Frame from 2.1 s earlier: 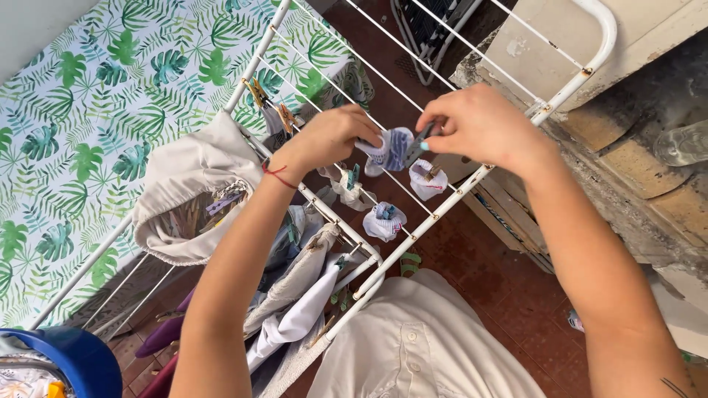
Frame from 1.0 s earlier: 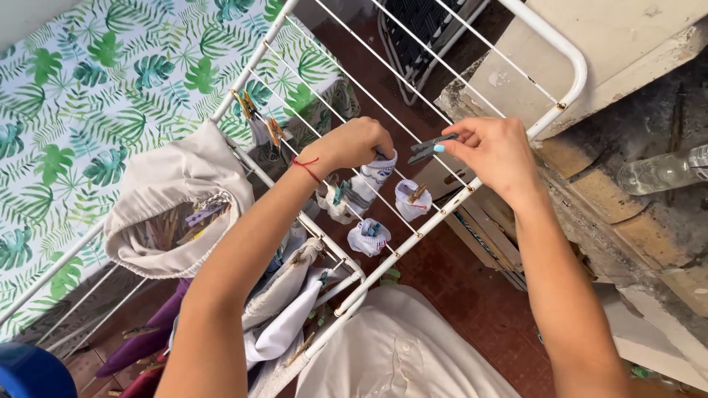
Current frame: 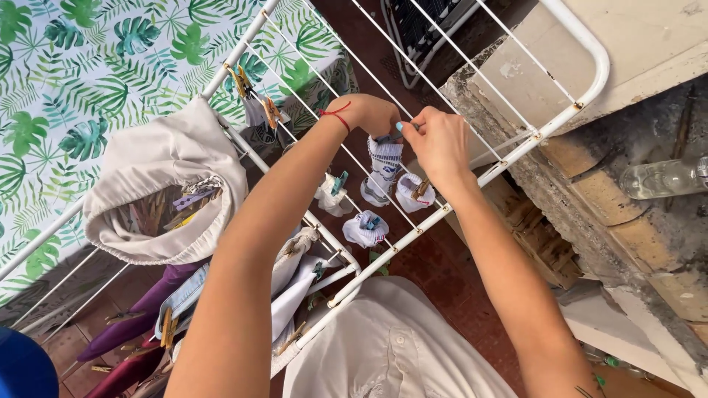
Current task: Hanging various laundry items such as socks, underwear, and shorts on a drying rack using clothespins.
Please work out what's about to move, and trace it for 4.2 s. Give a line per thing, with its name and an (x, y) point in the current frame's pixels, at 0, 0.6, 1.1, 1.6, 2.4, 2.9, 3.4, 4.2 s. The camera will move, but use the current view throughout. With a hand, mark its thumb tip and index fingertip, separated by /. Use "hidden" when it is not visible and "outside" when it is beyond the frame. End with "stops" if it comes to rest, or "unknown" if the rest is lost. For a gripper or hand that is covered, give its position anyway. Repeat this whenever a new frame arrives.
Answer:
white sock with navy pattern: (383, 164) (375, 159) (379, 163) (384, 158) (364, 158) stops
dark gray clothespin: (398, 133) (407, 133) (398, 152) (400, 145) (380, 141) stops
purple clothespin: (193, 198) (193, 198) (193, 198) (193, 198) (193, 198) (193, 198) (144, 187) outside
left hand: (372, 135)/(390, 139) (384, 139)/(388, 136) (385, 130)/(403, 129) (390, 129)/(402, 131) (218, 213)/(227, 204) (130, 298)/(139, 277) outside outside
right hand: (406, 125)/(415, 127) (419, 120)/(427, 120) (395, 154)/(404, 153) (399, 152)/(407, 146) (235, 191)/(224, 187) (217, 191)/(206, 182) (165, 185)/(162, 171) outside

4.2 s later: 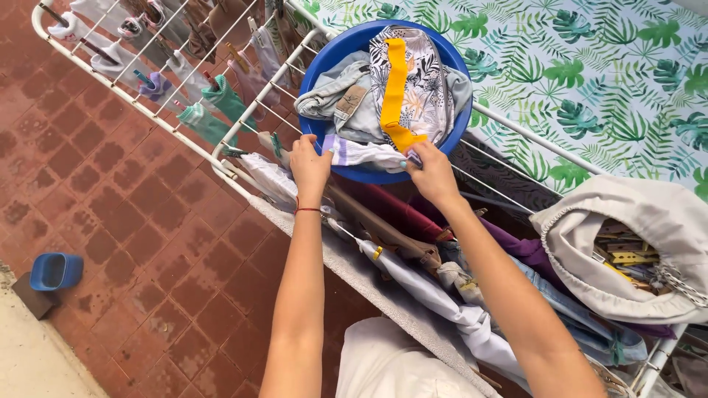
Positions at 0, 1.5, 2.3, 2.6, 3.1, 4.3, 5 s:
white sock with purple stripes: (365, 154) outside outside outside outside outside outside
purple clothespin: (414, 157) outside outside outside outside outside outside
left hand: (327, 153)/(318, 141) outside outside outside outside outside outside
right hand: (405, 166)/(404, 158) outside outside outside outside outside outside

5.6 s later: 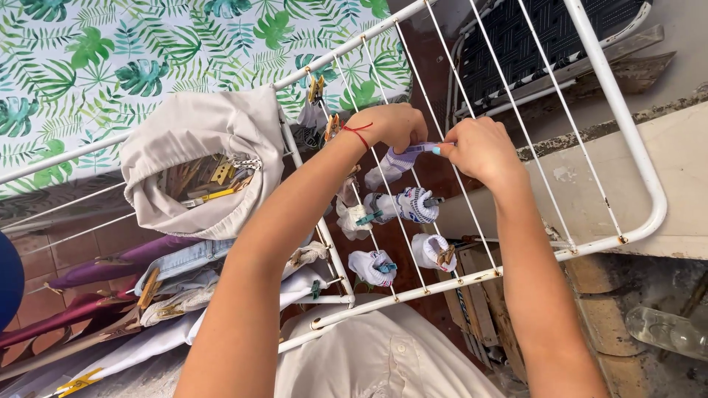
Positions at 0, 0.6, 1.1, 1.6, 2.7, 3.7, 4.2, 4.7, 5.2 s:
purple clothespin: (424, 148) (416, 145) (409, 142) hidden hidden hidden hidden hidden hidden
left hand: (395, 150)/(423, 149) (398, 138)/(410, 133) (404, 133)/(411, 130) (399, 131)/(406, 122) outside outside outside outside outside
right hand: (441, 146)/(445, 149) (414, 143)/(427, 144) (412, 143)/(430, 153) (411, 140)/(425, 151) outside outside outside outside outside

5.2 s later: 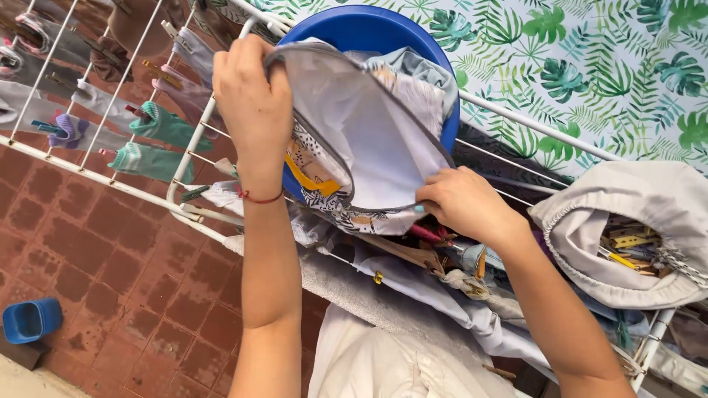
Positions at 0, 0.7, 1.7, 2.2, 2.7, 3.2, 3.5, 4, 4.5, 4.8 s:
leaf-print fabric bag with yellow strap: (356, 144) (372, 138) (322, 157) (410, 164) (508, 229) outside outside outside outside outside
dusty pink clothespin: hidden hidden hidden hidden hidden (687, 321) outside outside hidden hidden
left hand: (274, 73)/(271, 59) (364, 196)/(355, 135) (350, 177)/(354, 171) (363, 114)/(385, 115) (463, 237)/(439, 193) outside outside outside outside outside
right hand: (423, 208)/(421, 211) (431, 195)/(434, 192) (571, 209)/(566, 199) (633, 261)/(632, 238) (602, 210)/(614, 215) outside outside outside outside outside

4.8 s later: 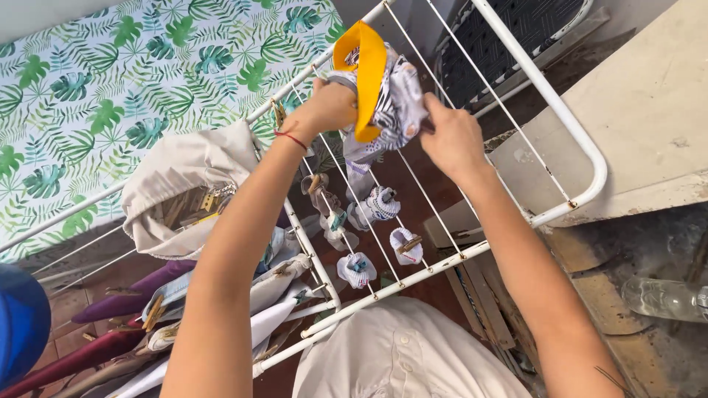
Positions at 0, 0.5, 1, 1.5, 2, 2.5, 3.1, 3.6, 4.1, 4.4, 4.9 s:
leaf-print fabric bag with yellow strap: (379, 94) (390, 117) (399, 124) (412, 147) (395, 151) (392, 131) (388, 138) (349, 134) (375, 136) (365, 138) (367, 141)
left hand: (351, 105)/(344, 113) (388, 122)/(386, 112) (433, 111)/(431, 96) (433, 131)/(427, 124) (376, 135)/(382, 134) (373, 100)/(374, 108) (369, 94)/(370, 89) (336, 92)/(349, 79) (355, 100)/(342, 102) (338, 100)/(340, 88) (327, 108)/(328, 107)
right hand: (424, 128)/(424, 109) (404, 188)/(413, 167) (425, 101)/(439, 87) (412, 113)/(416, 110) (400, 123)/(403, 125) (380, 102)/(371, 97) (383, 99)/(380, 96) (357, 98)/(349, 87) (354, 91)/(333, 70) (348, 85)/(331, 69) (335, 62)/(330, 66)

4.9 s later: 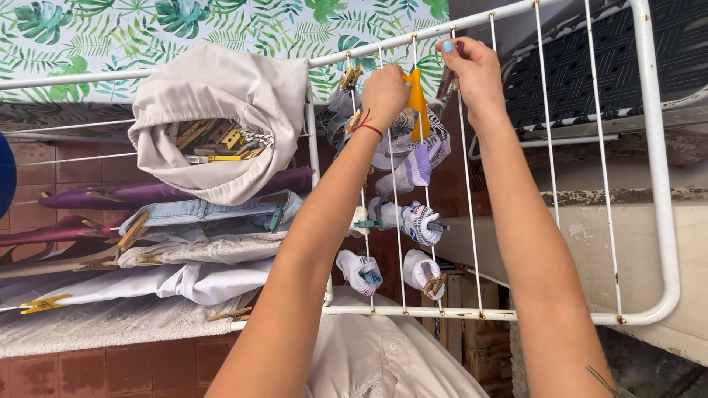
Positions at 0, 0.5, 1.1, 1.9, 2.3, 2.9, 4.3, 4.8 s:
leaf-print fabric bag with yellow strap: (415, 130) (414, 126) (407, 118) (379, 114) stops
dusty pink clothespin: (446, 80) (423, 70) (427, 61) (410, 75) stops
left hand: (401, 85)/(401, 85) (402, 78)/(400, 81) (396, 61)/(400, 65) (184, 245)/(196, 242) outside outside outside outside
right hand: (447, 46)/(438, 47) (432, 44)/(428, 58) (411, 78)/(432, 67) (406, 96)/(413, 70) (107, 249)/(100, 231) outside outside outside

